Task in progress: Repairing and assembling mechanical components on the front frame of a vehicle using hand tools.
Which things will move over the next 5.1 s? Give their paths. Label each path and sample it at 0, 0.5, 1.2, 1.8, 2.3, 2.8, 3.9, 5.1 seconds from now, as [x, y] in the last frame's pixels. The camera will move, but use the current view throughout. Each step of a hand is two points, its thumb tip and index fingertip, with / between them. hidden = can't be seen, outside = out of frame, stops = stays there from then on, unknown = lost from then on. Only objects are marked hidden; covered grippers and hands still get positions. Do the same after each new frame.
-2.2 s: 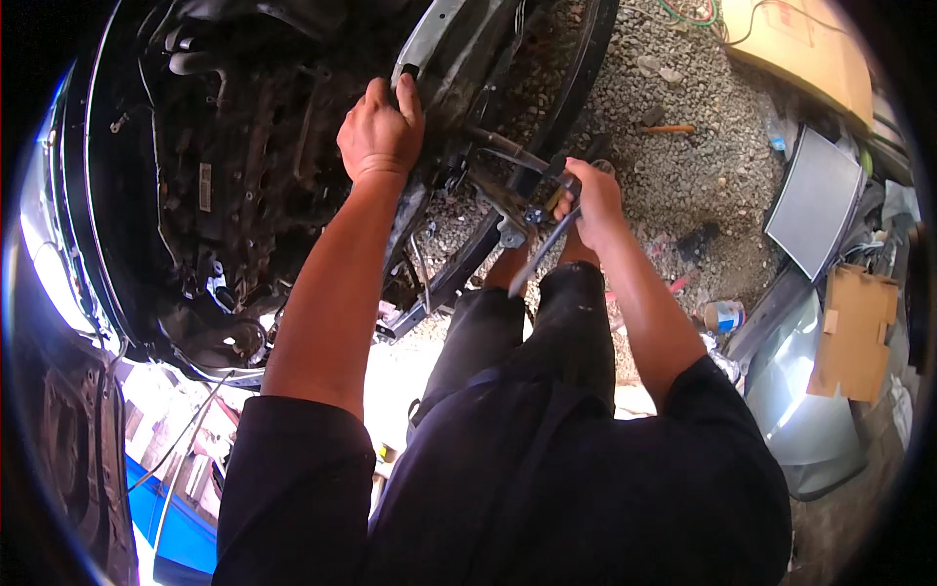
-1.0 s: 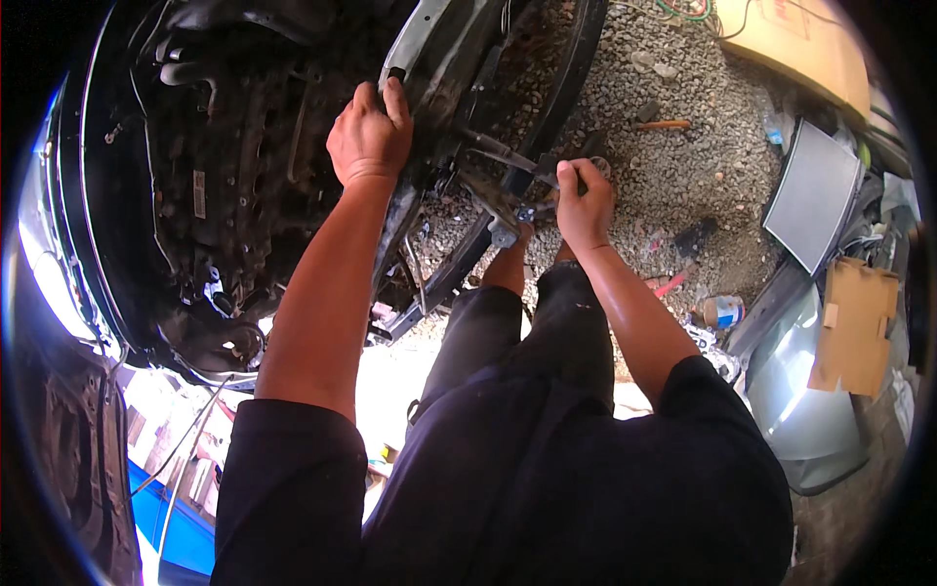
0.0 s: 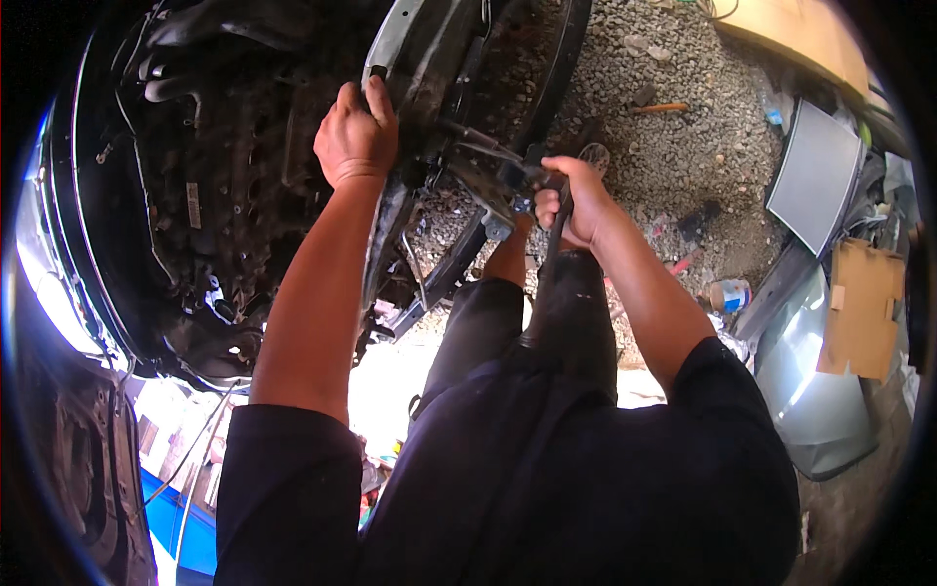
long-handled socket wrench with extension: [561, 198] [566, 204] [562, 172] [560, 203] [564, 202] [565, 198] [565, 168] [551, 315]
right hand: [552, 152]/[549, 172] [552, 157]/[549, 176] [557, 152]/[556, 168] [551, 151]/[550, 171] [549, 155]/[546, 173] [550, 154]/[549, 172] [565, 147]/[561, 163] [568, 340]/[550, 309]

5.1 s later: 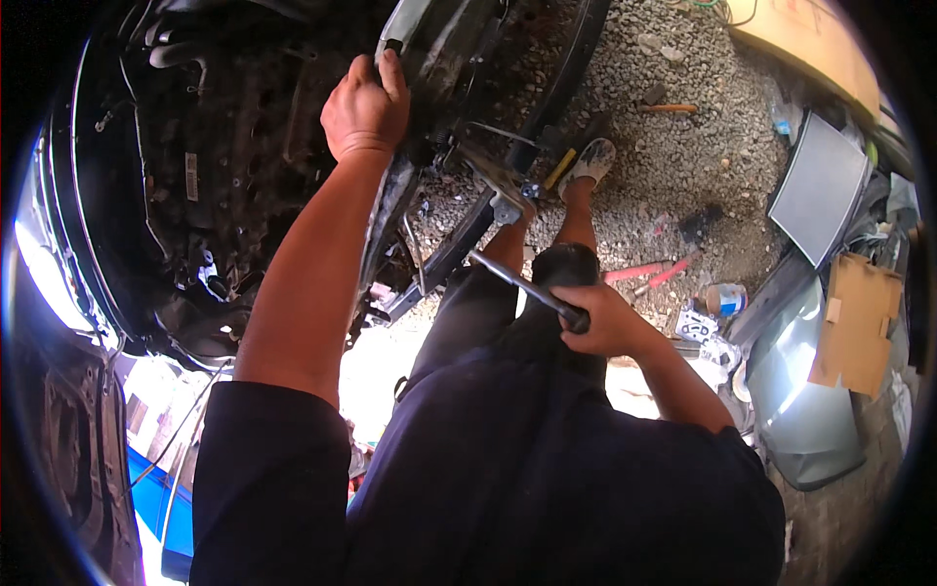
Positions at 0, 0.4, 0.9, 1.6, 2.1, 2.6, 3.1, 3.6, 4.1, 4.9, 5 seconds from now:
long-handled socket wrench with extension: [553, 303] [526, 238] [513, 234] [529, 241] [526, 243] [528, 248] [529, 245] [533, 231] [553, 207] [541, 243] [532, 243]
right hand: [569, 330]/[553, 297] [530, 255]/[524, 233] [515, 240]/[512, 222] [528, 207]/[516, 227] [525, 200]/[515, 219] [519, 202]/[509, 226] [531, 196]/[515, 221] [555, 192]/[533, 209] [568, 175]/[551, 193] [561, 230]/[562, 199] [544, 260]/[542, 219]

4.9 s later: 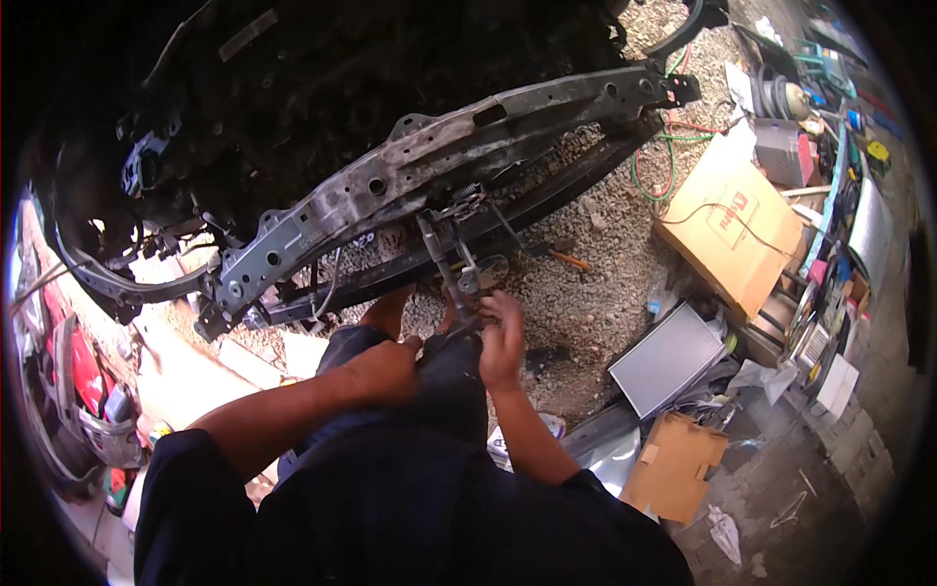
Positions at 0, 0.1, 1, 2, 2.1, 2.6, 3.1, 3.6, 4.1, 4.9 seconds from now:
long-handled socket wrench with extension: [464, 319] [460, 316] [476, 304] [476, 303] [457, 309] [466, 306] [468, 308] [468, 304] [458, 311] [472, 292]
left hand: [421, 375]/[414, 351] [437, 380]/[428, 349] [377, 148]/[357, 159] [373, 149]/[356, 158] [372, 148]/[355, 157] [373, 148]/[356, 157] [372, 147]/[353, 159] [370, 146]/[351, 158] [366, 143]/[350, 151] [365, 140]/[350, 144]
right hand: [484, 316]/[493, 293] [459, 334]/[476, 301] [475, 289]/[461, 296] [467, 295]/[457, 296] [465, 303]/[456, 301] [471, 303]/[468, 293] [467, 304]/[465, 294] [473, 299]/[473, 288] [462, 305]/[462, 297] [464, 281]/[447, 292]

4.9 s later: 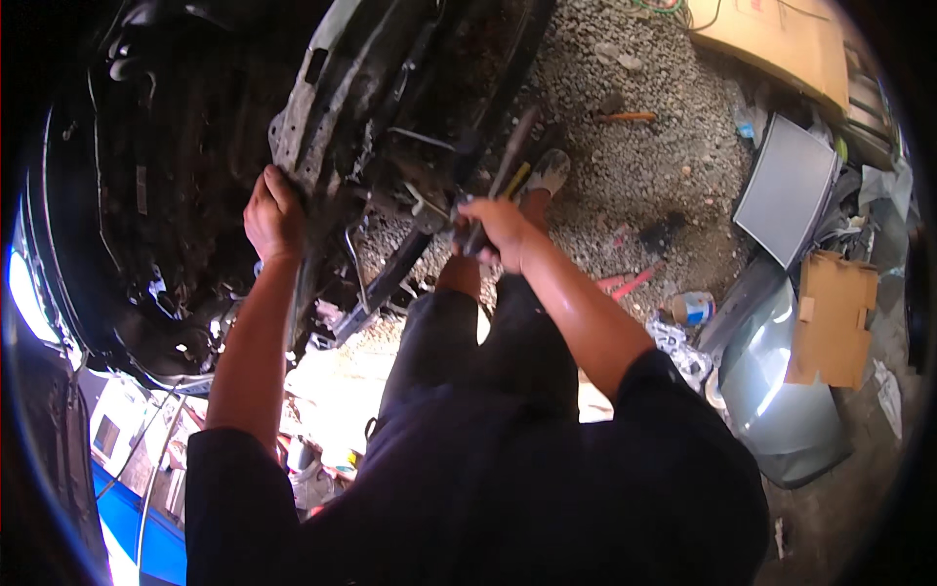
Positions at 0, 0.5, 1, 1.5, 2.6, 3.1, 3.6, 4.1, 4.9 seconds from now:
long-handled socket wrench with extension: [485, 215] [488, 217] [480, 223] [482, 213] [474, 260] [573, 237] [522, 167] [539, 161] [521, 153]
left hand: [273, 164]/[281, 169] [271, 165]/[278, 171] [270, 164]/[274, 170] [285, 168]/[264, 158] [625, 266]/[665, 211] [572, 356]/[615, 304] [616, 325]/[657, 281] [621, 290]/[656, 250] [671, 107]/[685, 67]
right hand: [467, 209]/[457, 230] [467, 206]/[461, 227] [464, 242]/[454, 224] [460, 234]/[446, 230] [450, 243]/[443, 232] [573, 241]/[561, 223] [521, 172]/[511, 152] [516, 168]/[509, 148] [514, 155]/[504, 145]

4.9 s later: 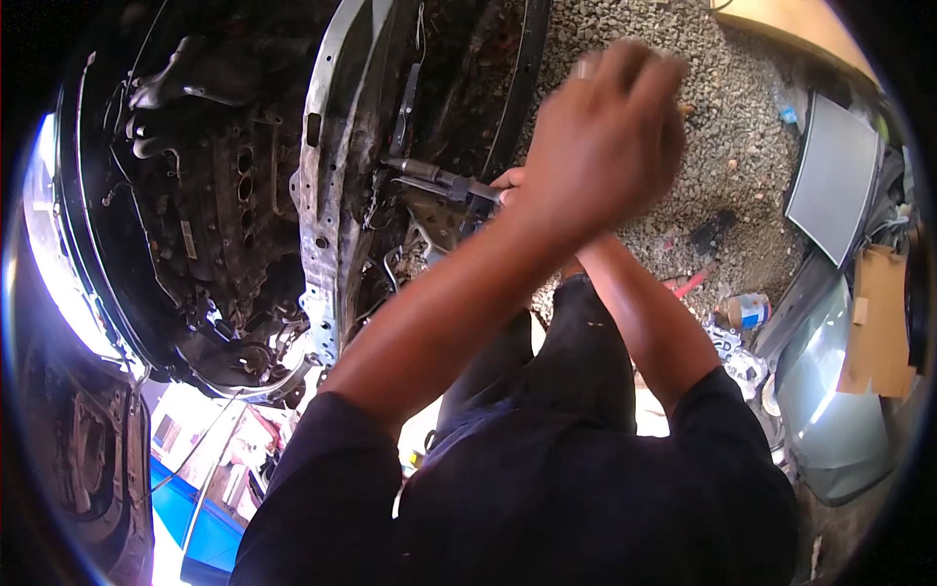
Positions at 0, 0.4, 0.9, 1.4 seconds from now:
long-handled socket wrench with extension: [501, 198] [438, 184] [485, 178] [515, 188]
left hand: [654, 120]/[662, 67] [588, 48]/[575, 23] [622, 52]/[610, 7] [602, 325]/[601, 304]
right hand: [505, 192]/[497, 181] [492, 171]/[487, 182] [500, 179]/[498, 156] [493, 195]/[491, 177]

